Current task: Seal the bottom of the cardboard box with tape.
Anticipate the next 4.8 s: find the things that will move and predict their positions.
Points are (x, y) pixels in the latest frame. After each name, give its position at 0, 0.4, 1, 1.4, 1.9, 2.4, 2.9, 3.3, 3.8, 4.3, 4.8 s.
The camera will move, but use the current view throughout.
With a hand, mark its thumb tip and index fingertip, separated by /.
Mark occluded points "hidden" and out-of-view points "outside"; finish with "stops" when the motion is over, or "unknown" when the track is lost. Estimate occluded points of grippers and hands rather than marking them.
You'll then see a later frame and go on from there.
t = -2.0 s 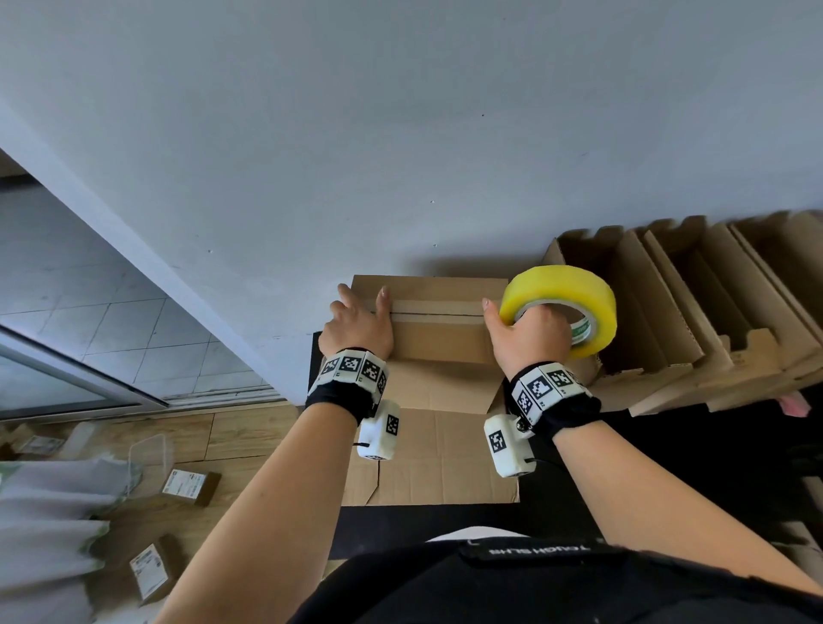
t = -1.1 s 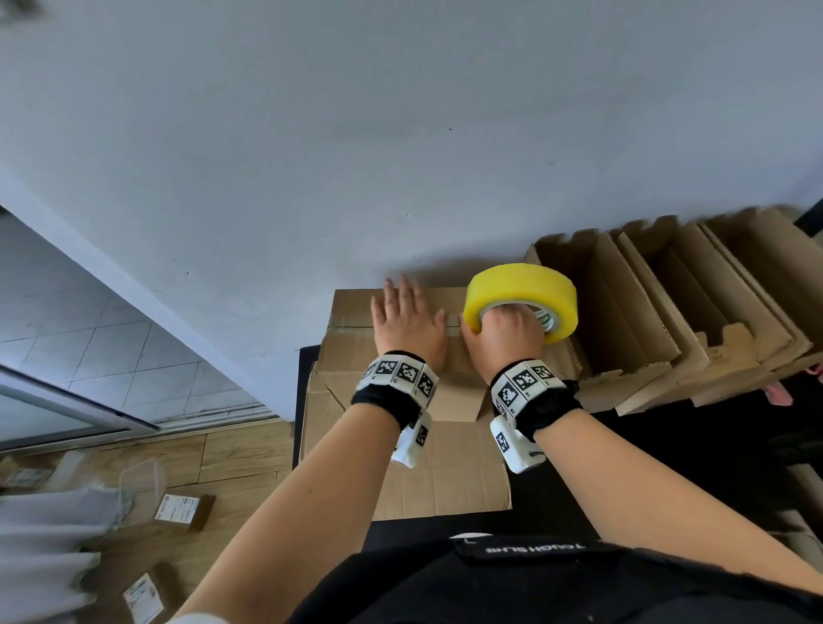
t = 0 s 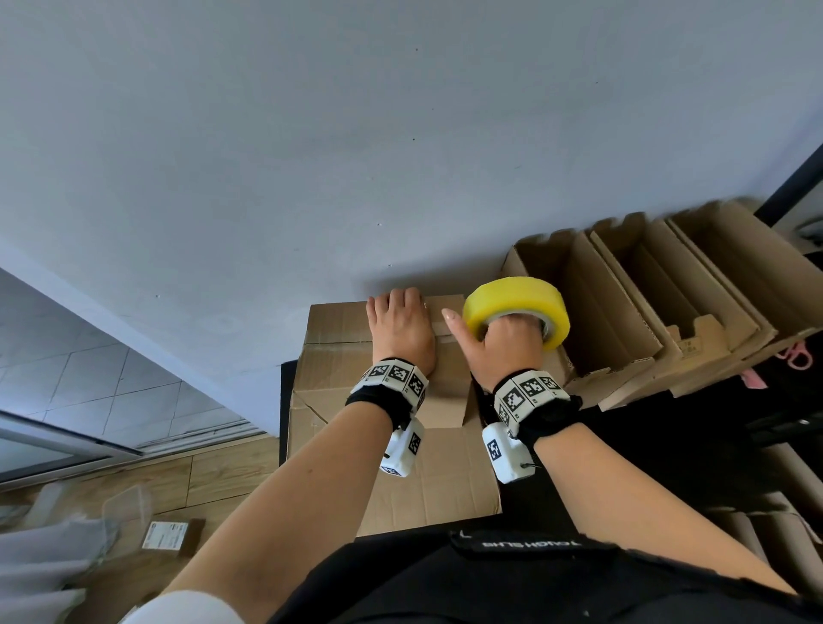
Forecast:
yellow tape roll: (516, 314) (518, 330) (515, 341) (514, 343) (504, 347) (499, 354) stops
black-handled scissors: hidden hidden hidden hidden hidden (492, 391) (481, 405) (495, 424) (501, 442) (503, 415) (477, 392)
left hand: (419, 309)/(416, 313) (425, 308)/(415, 311) (463, 319)/(415, 313) (448, 312)/(410, 310) (462, 327)/(407, 293) (461, 326)/(408, 290) (458, 330)/(409, 295) (458, 311)/(412, 287) (447, 315)/(423, 286) (452, 317)/(424, 287) (461, 332)/(423, 287)
right hand: (444, 310)/(481, 349) (487, 306)/(485, 344) (469, 333)/(490, 315) (481, 326)/(476, 331) (464, 345)/(465, 362) (499, 386)/(499, 404) (485, 427)/(496, 426) (484, 430)/(505, 446) (500, 429)/(503, 473) (516, 406)/(499, 445) (466, 373)/(473, 406)

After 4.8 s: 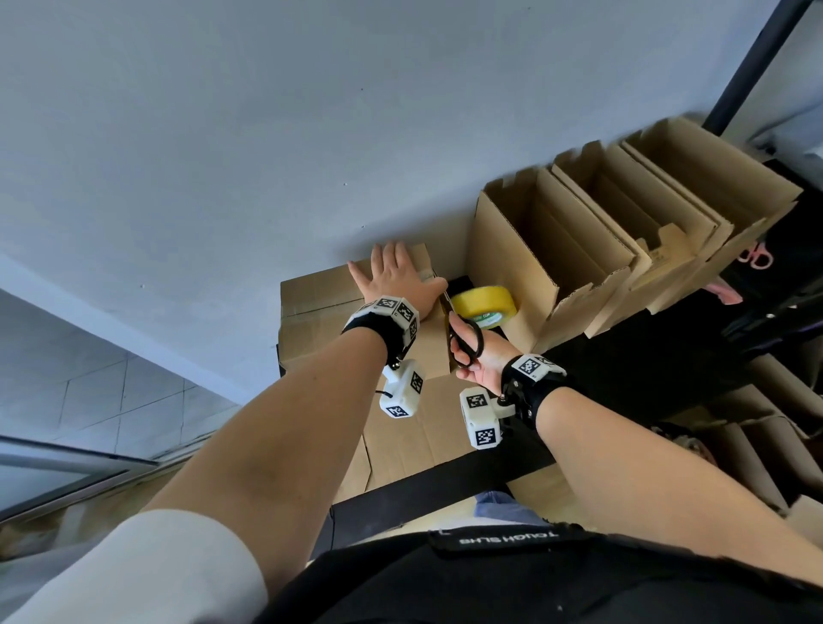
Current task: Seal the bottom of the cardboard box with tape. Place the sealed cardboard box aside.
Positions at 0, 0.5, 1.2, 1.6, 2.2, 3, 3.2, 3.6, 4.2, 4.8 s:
brown cardboard box: (363, 318) (359, 328) (357, 326) (370, 322) (383, 324) (450, 377) (488, 377) (493, 404) (654, 316) (701, 302)
left hand: (438, 276)/(396, 241) (438, 287)/(394, 247) (428, 255)/(384, 233) (305, 309)/(281, 313) (260, 329)/(261, 342) (364, 407)/(391, 444) (413, 418)/(426, 437) (481, 475)/(462, 484) (608, 327)/(602, 356) (623, 334)/(614, 348)
right hand: (448, 313)/(459, 342) (456, 338)/(460, 356) (460, 300)/(459, 316) (403, 281)/(421, 283) (448, 253)/(443, 269) (566, 419)/(554, 378) (607, 407)/(602, 385) (607, 437)/(593, 409) (745, 363)/(769, 352) (676, 395)/(688, 393)

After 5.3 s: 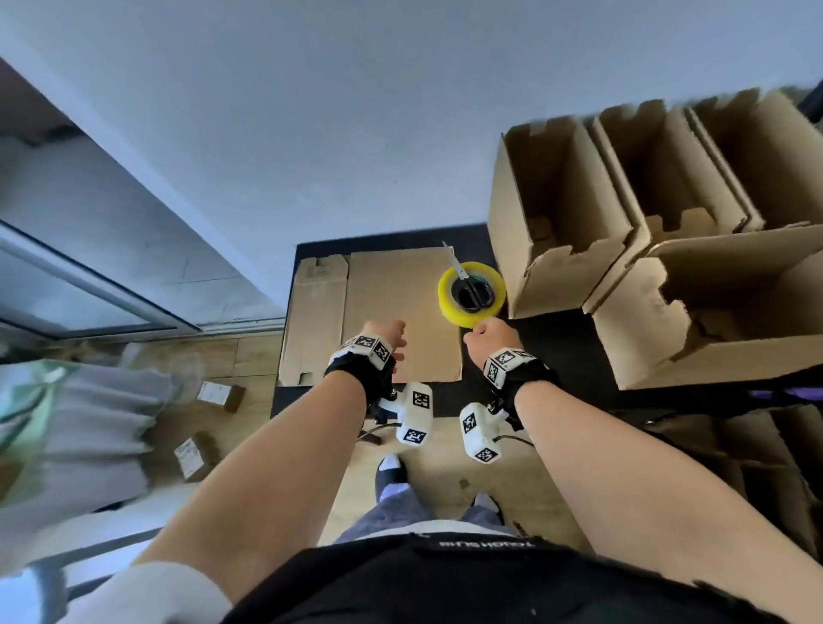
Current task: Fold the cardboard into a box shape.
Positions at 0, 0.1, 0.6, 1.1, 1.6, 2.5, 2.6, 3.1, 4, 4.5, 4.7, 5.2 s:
brown foldable cardboard box: (373, 315) (373, 315) (366, 312) (364, 319) (325, 296) (357, 272) (354, 274) (346, 262) (341, 224) (324, 228) (325, 224) (338, 220)
left hand: (402, 324)/(408, 335) (378, 322)/(385, 334) (325, 317)/(298, 327) (308, 325)/(280, 333) (212, 294)/(239, 322) (280, 272)/(288, 294) (277, 259)/(301, 297) (263, 236)/(314, 283) (263, 210)/(274, 207) (284, 207)/(281, 227) (293, 206)/(278, 216) (294, 210)/(290, 207)
right hand: (469, 336)/(475, 339) (455, 332)/(461, 328) (399, 326)/(422, 306) (411, 335)/(449, 333) (398, 315)/(433, 310) (412, 269)/(442, 278) (411, 273)/(442, 279) (404, 229)/(421, 249) (377, 175)/(378, 196) (362, 201)/(363, 186) (365, 210)/(371, 167) (347, 197)/(374, 222)

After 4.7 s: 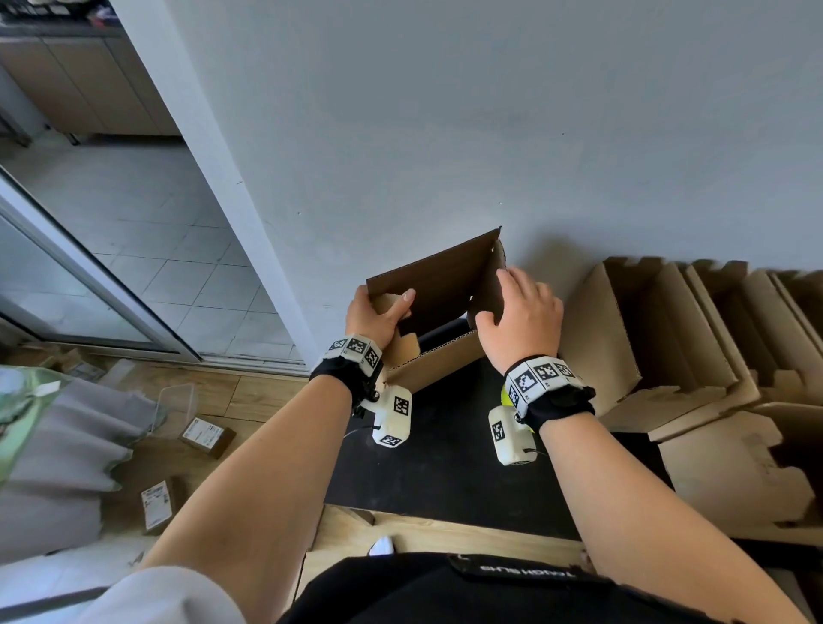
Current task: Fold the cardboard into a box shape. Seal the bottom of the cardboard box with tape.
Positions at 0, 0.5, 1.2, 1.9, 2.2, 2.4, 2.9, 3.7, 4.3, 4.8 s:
yellow tape roll: (512, 399) (512, 399) (512, 399) (512, 399) hidden hidden hidden hidden (545, 392) (544, 392)
brown foldable cardboard box: (435, 313) (443, 308) (437, 329) (453, 336) stops
left hand: (412, 291)/(384, 293) (400, 290)/(390, 284) (380, 298)/(366, 290) (408, 318)/(370, 273) (428, 325)/(381, 271) (432, 329)/(372, 271) (426, 326)/(414, 287) (466, 325)/(453, 289) stops
right hand: (489, 313)/(501, 273) (476, 298)/(488, 322) (445, 311)/(473, 337) (479, 321)/(532, 276) (496, 300)/(518, 275) (519, 300)/(512, 311) (496, 319)/(503, 302) (502, 313)/(507, 295) (513, 437)/(524, 396) (521, 427)/(527, 406)

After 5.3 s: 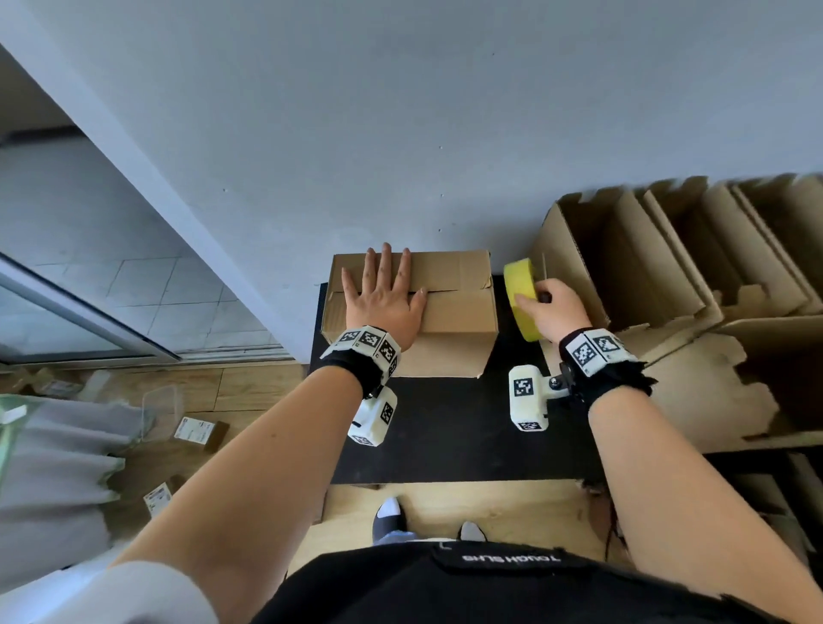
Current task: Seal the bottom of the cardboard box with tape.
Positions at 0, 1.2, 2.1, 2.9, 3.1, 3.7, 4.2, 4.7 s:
yellow tape roll: (525, 299) (386, 265) (375, 238) (354, 193) (360, 196) (465, 191) (586, 230) (583, 240)
black-handled scissors: (543, 297) (426, 267) (411, 210) (380, 167) (401, 165) (532, 137) (677, 186) (688, 202)
brown foldable cardboard box: (411, 309) (413, 325) stops
left hand: (422, 288)/(404, 250) (393, 228)/(387, 214) (367, 205)/(365, 215) (343, 177)/(333, 186) (341, 162)/(328, 175) (382, 117)/(370, 139) (304, 136)/(299, 156) (293, 240)/(283, 238)
right hand: (515, 294)/(524, 290) (402, 254)/(399, 247) (378, 234)/(398, 228) (358, 242)/(391, 213) (384, 242)/(406, 212) (485, 219)/(501, 202) (595, 221)/(614, 219) (608, 239)/(630, 219)

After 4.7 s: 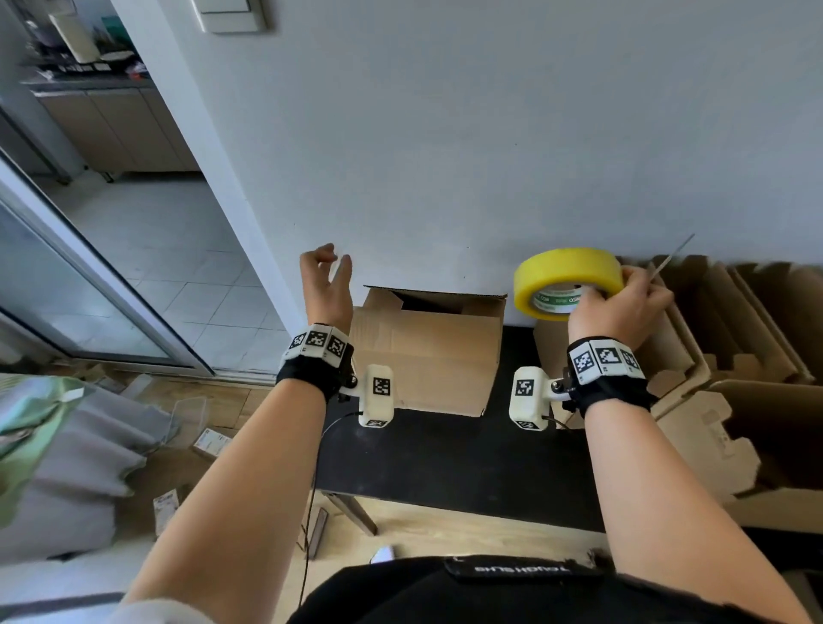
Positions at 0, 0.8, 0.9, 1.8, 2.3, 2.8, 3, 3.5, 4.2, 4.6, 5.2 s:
yellow tape roll: (567, 283) (566, 311) (560, 319) (551, 303) (563, 301) (558, 316) (557, 316) (552, 325) (533, 338) (517, 346) (519, 357)
black-handled scissors: (661, 266) (651, 293) (644, 294) (631, 278) (648, 281) (639, 292) (639, 292) (629, 294) (582, 298) (562, 309) (569, 326)
brown foldable cardboard box: (427, 351) (438, 346) (442, 347) (443, 343) (440, 343) (443, 345) (443, 345) (446, 367) (429, 364) (420, 368) (421, 370)
left hand: (343, 261)/(336, 259) (392, 325)/(361, 303) (397, 328)/(362, 307) (401, 329)/(368, 308) (402, 334)/(372, 293) (375, 296)/(367, 302) (364, 302)/(359, 308) (366, 336)/(362, 341) (353, 325)/(347, 331) (344, 333)/(337, 339) (341, 340)/(338, 344)
right hand: (596, 291)/(615, 277) (592, 312)/(608, 301) (584, 317)/(599, 307) (575, 301)/(593, 291) (586, 305)/(608, 291) (581, 315)/(600, 303) (581, 316)/(600, 303) (583, 333)/(594, 304) (562, 344)/(571, 314) (544, 348)/(550, 322) (536, 365)/(551, 342)

